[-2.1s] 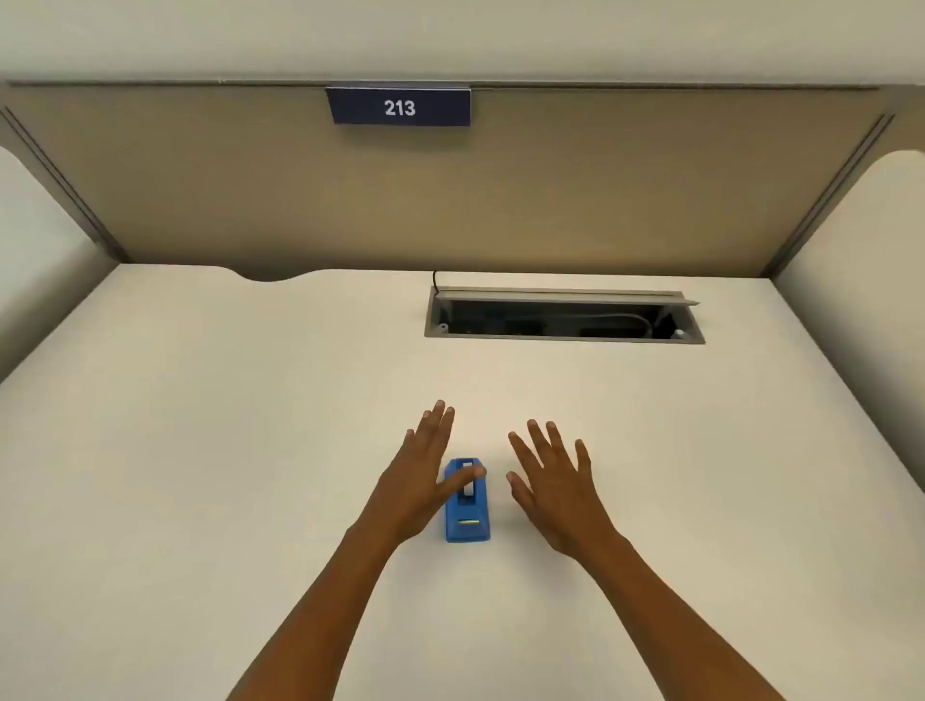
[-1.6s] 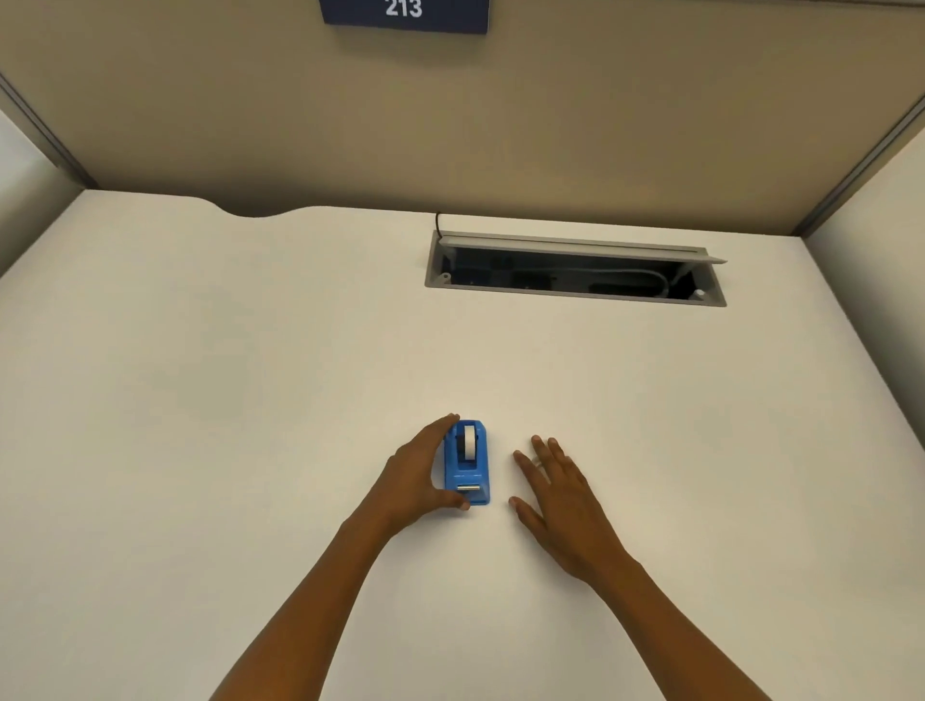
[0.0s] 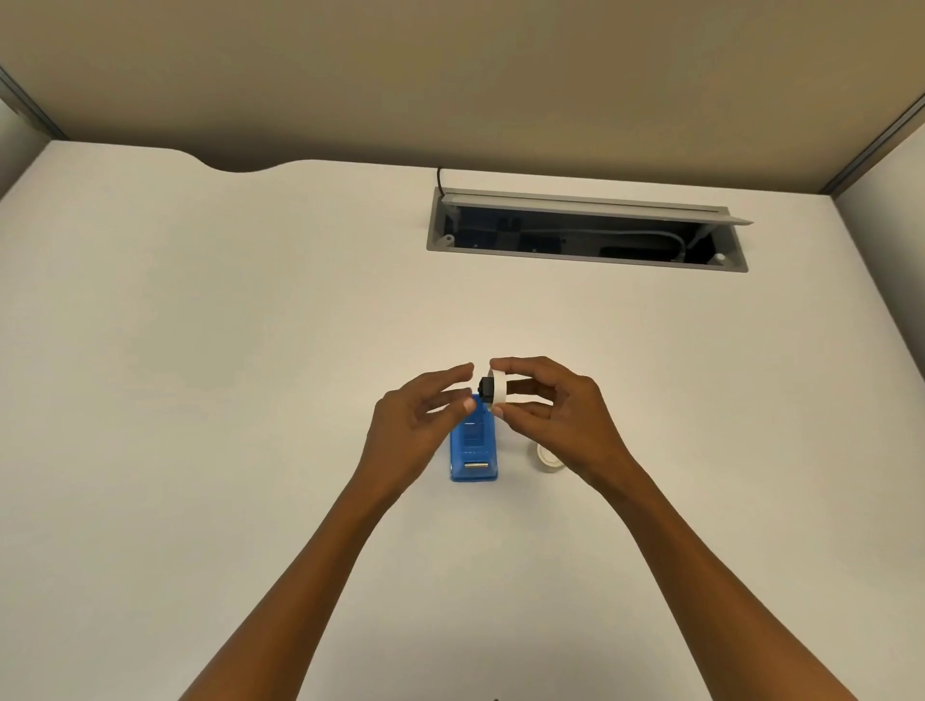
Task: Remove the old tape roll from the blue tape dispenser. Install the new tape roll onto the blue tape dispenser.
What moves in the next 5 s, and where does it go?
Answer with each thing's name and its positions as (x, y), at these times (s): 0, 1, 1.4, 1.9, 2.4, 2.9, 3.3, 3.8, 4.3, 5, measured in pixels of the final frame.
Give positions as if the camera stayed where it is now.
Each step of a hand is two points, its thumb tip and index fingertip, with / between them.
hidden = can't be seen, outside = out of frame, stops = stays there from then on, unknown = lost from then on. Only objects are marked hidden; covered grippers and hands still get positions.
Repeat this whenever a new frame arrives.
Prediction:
small white tape roll: (499, 387) (502, 382) (499, 376) (510, 371) (483, 348) stops
black tape spindle: (486, 387) (490, 380) (488, 377) (491, 380) (463, 388) (467, 388) (491, 406) (488, 423) (484, 427) (478, 423)
clear tape roll: (548, 457) (548, 457) (548, 457) (548, 457) (548, 457) (548, 457) (548, 457) (552, 448) (539, 449) (502, 428)
left hand: (472, 396)/(473, 364) (491, 386)/(494, 370) (489, 379)/(497, 364) (482, 376)/(489, 365) (458, 389)/(457, 374) (461, 389)/(462, 374) (482, 410)/(485, 391) (479, 422)/(481, 403) (475, 430)/(481, 406) (468, 432)/(477, 403)
right hand: (496, 409)/(494, 365) (500, 404)/(496, 362) (500, 386)/(495, 346) (501, 392)/(501, 348) (470, 364)/(482, 333) (490, 357)/(501, 323) (548, 442)/(566, 422) (530, 443)/(558, 429) (531, 477)/(539, 419) (492, 463)/(503, 391)

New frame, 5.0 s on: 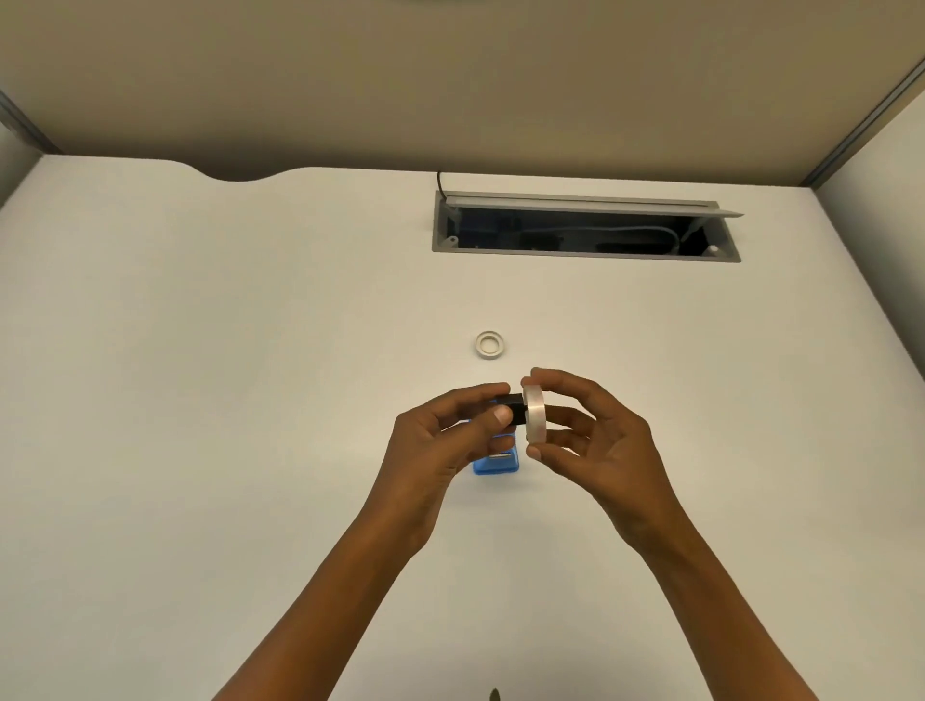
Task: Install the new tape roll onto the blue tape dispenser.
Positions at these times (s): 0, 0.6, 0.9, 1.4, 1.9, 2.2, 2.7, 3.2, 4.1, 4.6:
black tape spindle: (513, 409) (518, 412) (519, 418) (510, 420) (502, 422) (494, 406) stops
clear tape roll: (535, 413) (537, 410) (536, 418) (515, 439) (511, 422) (503, 406) stops
left hand: (507, 418)/(510, 391) (514, 426)/(511, 397) (518, 434)/(515, 404) (505, 452)/(509, 426) (489, 439)/(482, 414) (480, 420)/(470, 394) (481, 406)/(468, 381) (484, 409)/(471, 383) (499, 422)/(487, 376) (492, 414)/(482, 378)
right hand: (527, 448)/(535, 378) (525, 441)/(533, 387) (522, 452)/(531, 391) (505, 474)/(506, 412) (498, 450)/(503, 395) (490, 430)/(496, 376) (485, 421)/(490, 377) (487, 422)/(491, 380) (506, 410)/(510, 375) (490, 420)/(492, 389)

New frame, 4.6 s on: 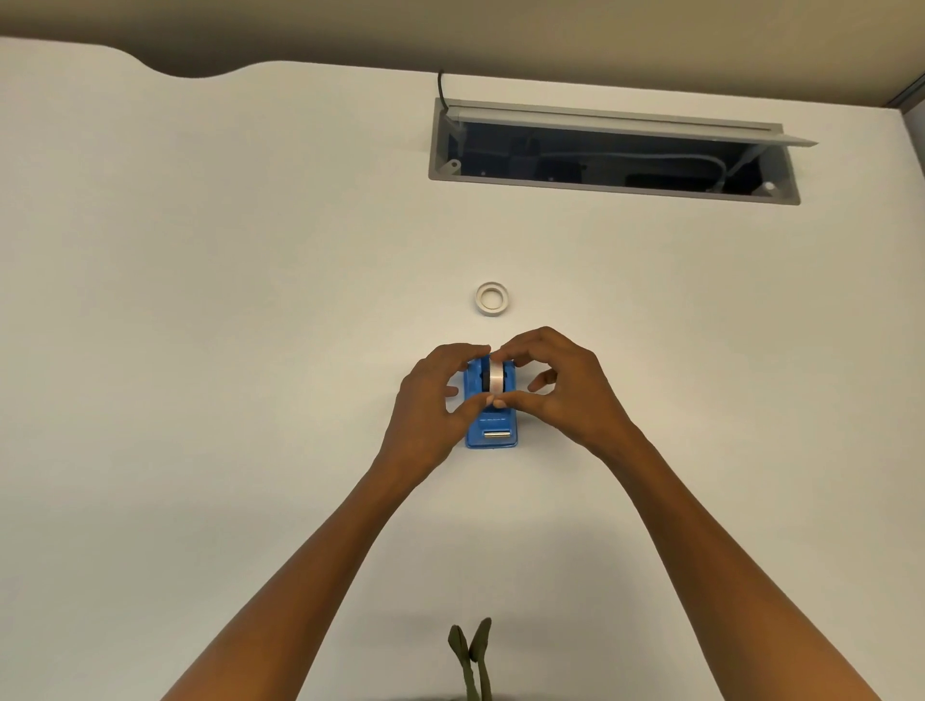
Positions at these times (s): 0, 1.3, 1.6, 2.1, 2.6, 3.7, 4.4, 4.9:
right hand: (488, 394)/(492, 357) (508, 372)/(497, 349) (494, 378)/(497, 354) (494, 370)/(499, 356) (499, 355)/(501, 357) (501, 350)/(498, 347) (500, 370)/(497, 363) (504, 362)/(500, 363)

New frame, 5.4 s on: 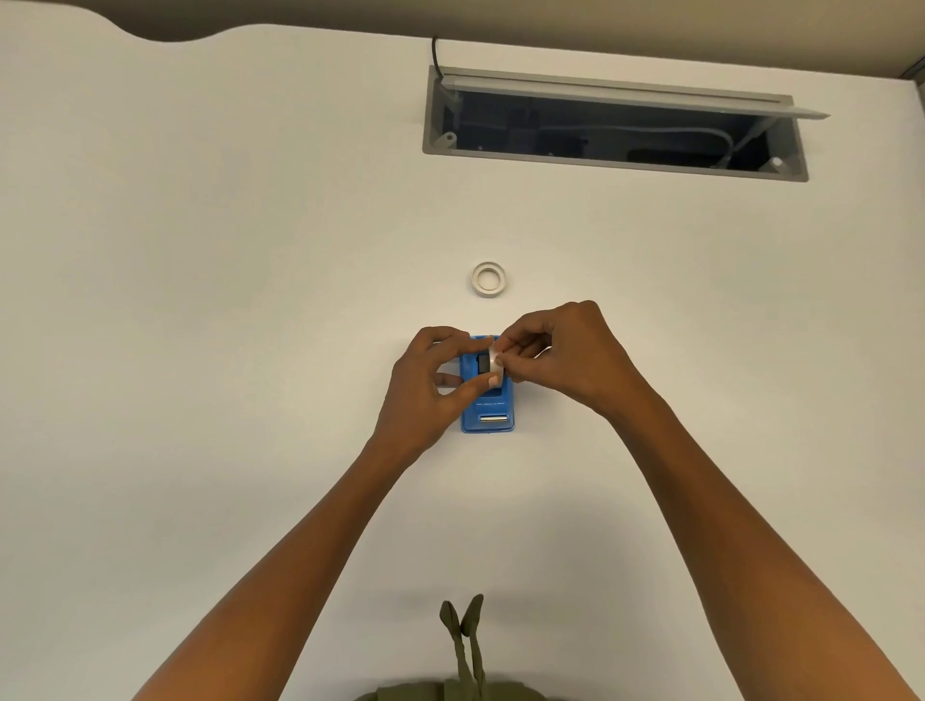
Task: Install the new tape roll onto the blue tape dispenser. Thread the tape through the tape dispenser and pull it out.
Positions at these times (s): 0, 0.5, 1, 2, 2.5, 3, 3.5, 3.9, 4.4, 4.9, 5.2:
left hand: (493, 373)/(490, 335) (495, 371)/(489, 336) (494, 371)/(487, 337) (508, 416)/(482, 322) (496, 438)/(478, 330) (491, 434)/(475, 333) (492, 432)/(476, 332) (491, 430)/(472, 333) (495, 430)/(475, 328) stops
right hand: (507, 355)/(499, 351) (500, 357)/(497, 350) (505, 348)/(497, 341) (505, 338)/(506, 340) (507, 366)/(513, 379) (514, 382)/(512, 389) (505, 410)/(510, 407) (508, 421)/(513, 415) (511, 423)/(507, 423) (519, 422)/(529, 396) (497, 416)/(503, 390)

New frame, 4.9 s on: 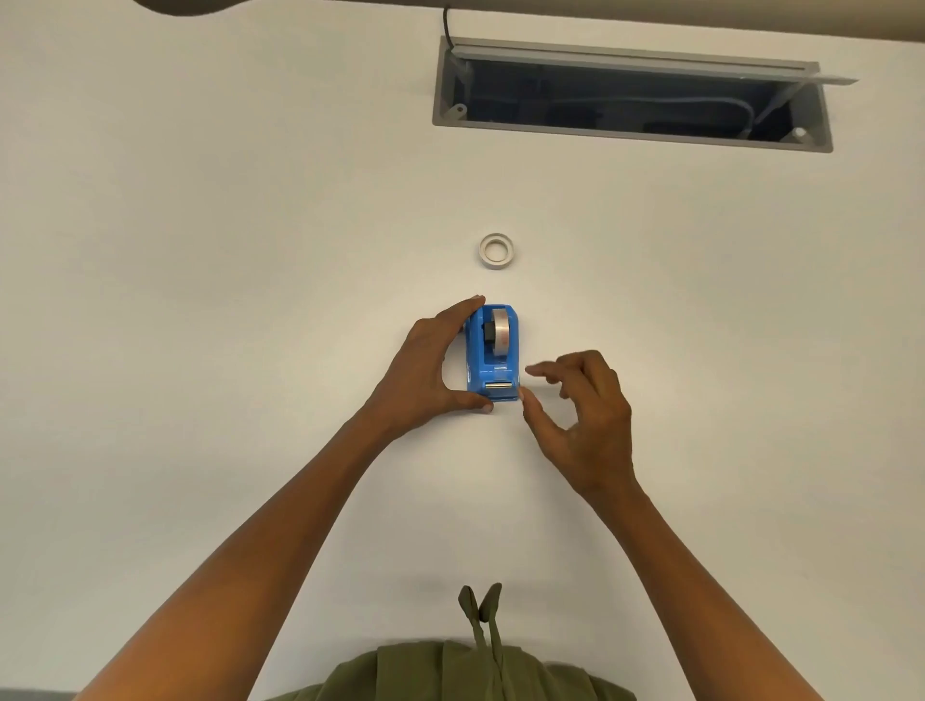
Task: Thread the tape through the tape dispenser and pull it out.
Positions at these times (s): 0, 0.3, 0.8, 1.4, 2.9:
right hand: (523, 390)/(533, 364) (501, 383)/(507, 358) (498, 381)/(502, 370) (500, 395)/(500, 378) (531, 389)/(537, 366)

